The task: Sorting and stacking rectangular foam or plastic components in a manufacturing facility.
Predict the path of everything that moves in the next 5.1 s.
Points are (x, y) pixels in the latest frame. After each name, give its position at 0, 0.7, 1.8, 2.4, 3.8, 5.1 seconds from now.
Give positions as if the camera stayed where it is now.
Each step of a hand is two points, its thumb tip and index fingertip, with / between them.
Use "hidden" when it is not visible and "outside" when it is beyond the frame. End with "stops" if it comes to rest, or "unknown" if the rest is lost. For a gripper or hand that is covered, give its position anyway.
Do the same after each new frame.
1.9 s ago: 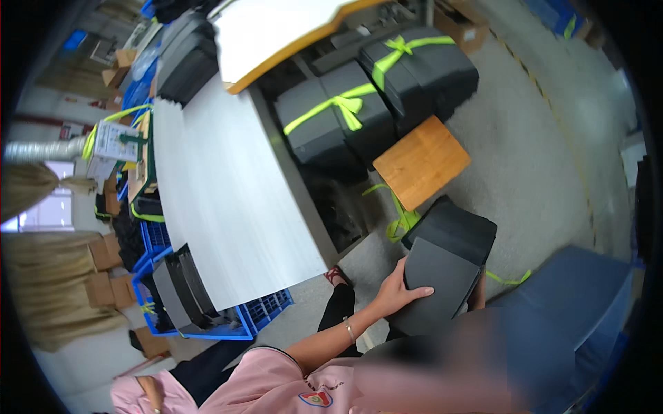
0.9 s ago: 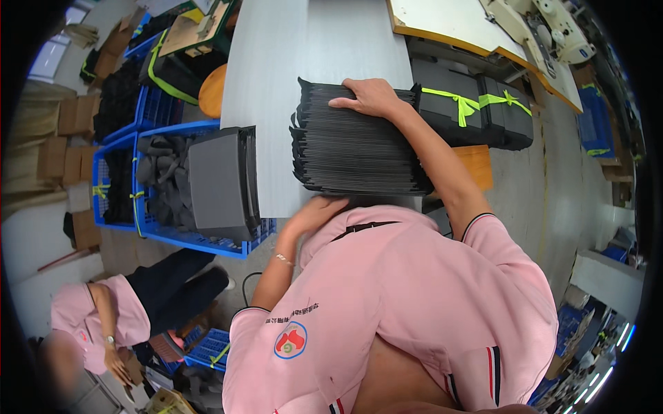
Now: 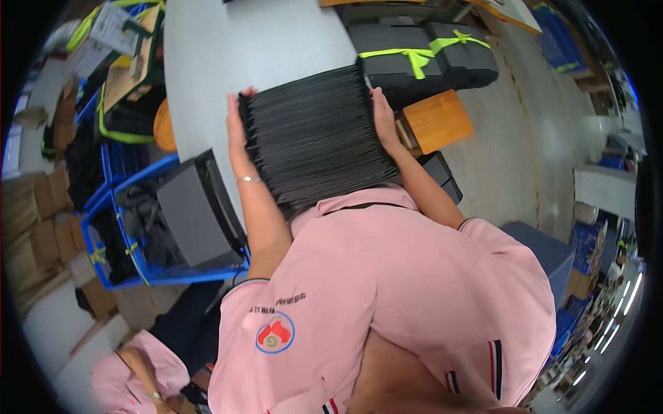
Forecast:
left hand: (227, 97)/(252, 92) (325, 95)/(303, 71) unknown
right hand: (377, 90)/(367, 91) (360, 187)/(351, 151) (400, 185)/(396, 173) (401, 189)/(399, 181) (391, 190)/(386, 180) (385, 186)/(377, 172)

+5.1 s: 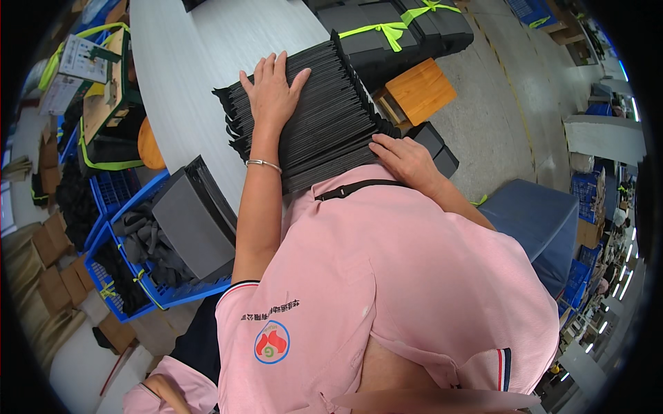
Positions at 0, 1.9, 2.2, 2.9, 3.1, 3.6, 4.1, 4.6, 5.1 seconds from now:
right hand: (383, 158)/(374, 145) (377, 161)/(363, 124) (375, 160)/(365, 130) (374, 161)/(364, 121) (377, 160)/(363, 118) (376, 158)/(366, 127) (376, 158)/(364, 128) (375, 157)/(356, 110) (378, 154)/(359, 116)

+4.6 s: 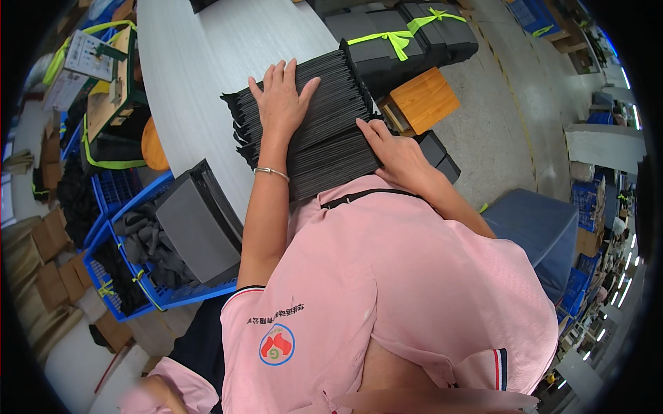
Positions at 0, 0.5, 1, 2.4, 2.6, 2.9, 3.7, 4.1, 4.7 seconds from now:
right hand: (380, 166)/(362, 119) (383, 163)/(366, 126) (382, 165)/(366, 132) (380, 168)/(360, 125) (380, 168)/(362, 125) (367, 172)/(361, 119) (350, 151)/(359, 114) (351, 148)/(362, 118) (345, 149)/(351, 107)

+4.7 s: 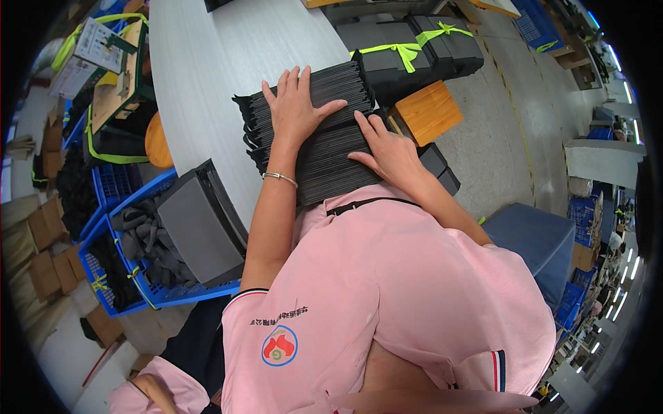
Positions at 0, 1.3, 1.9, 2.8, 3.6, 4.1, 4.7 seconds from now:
right hand: (352, 157)/(361, 116) (350, 152)/(363, 114) (349, 147)/(364, 114) (348, 147)/(361, 116) (345, 140)/(360, 111) (344, 138)/(359, 106) (343, 132)/(358, 104)

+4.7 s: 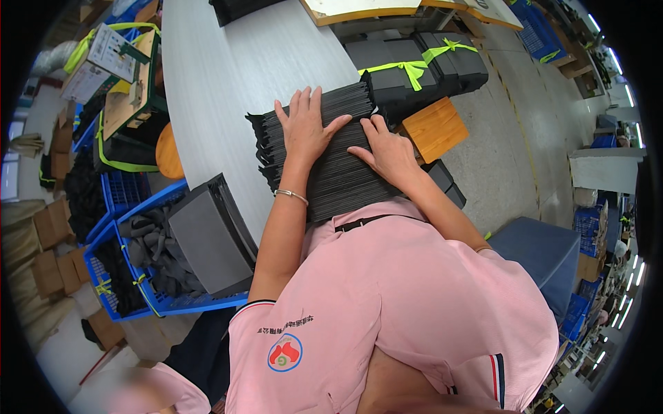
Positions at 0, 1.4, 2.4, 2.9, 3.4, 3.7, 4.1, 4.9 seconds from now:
thick stack of dark gray foam panels: (324, 150) (330, 164) (324, 175) (331, 166) (333, 171) (328, 162) (286, 70) (250, 32)
thin stack of dark gray foam panels: hidden (311, 109) (196, 251) (193, 243) stops
right hand: (352, 150)/(367, 123) (349, 152)/(361, 119) (349, 146)/(365, 118) (348, 146)/(362, 117) (408, 200)/(405, 186) (375, 187)/(372, 179) (314, 86)/(324, 42) (274, 53)/(236, 34)

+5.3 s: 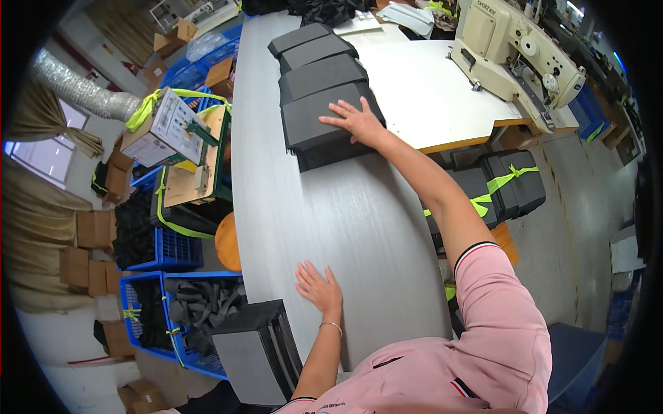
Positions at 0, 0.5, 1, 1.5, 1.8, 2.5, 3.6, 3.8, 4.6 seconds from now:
thick stack of dark gray foam panels: (329, 126) (336, 133) (361, 150) (361, 150) (361, 150) hidden hidden hidden hidden
thick stack of dark gray foam panels: (491, 322) (491, 322) (491, 322) (491, 322) (491, 322) (476, 322) (475, 320) (475, 320) (499, 343)
left hand: (327, 269)/(305, 263) (323, 270)/(302, 263) (309, 261)/(287, 256) (405, 299)/(391, 284) (477, 337)/(477, 328) (472, 336)/(485, 322) (471, 336)/(484, 322) (471, 336)/(484, 321) (492, 363)/(506, 345)
right hand: (355, 139)/(320, 119) (354, 134)/(332, 117) (489, 316)/(508, 303) (470, 365)/(480, 362) (472, 350)/(469, 352) (470, 330)/(462, 330) (469, 329)/(459, 332) (471, 329)/(462, 329) (490, 337)/(482, 334)

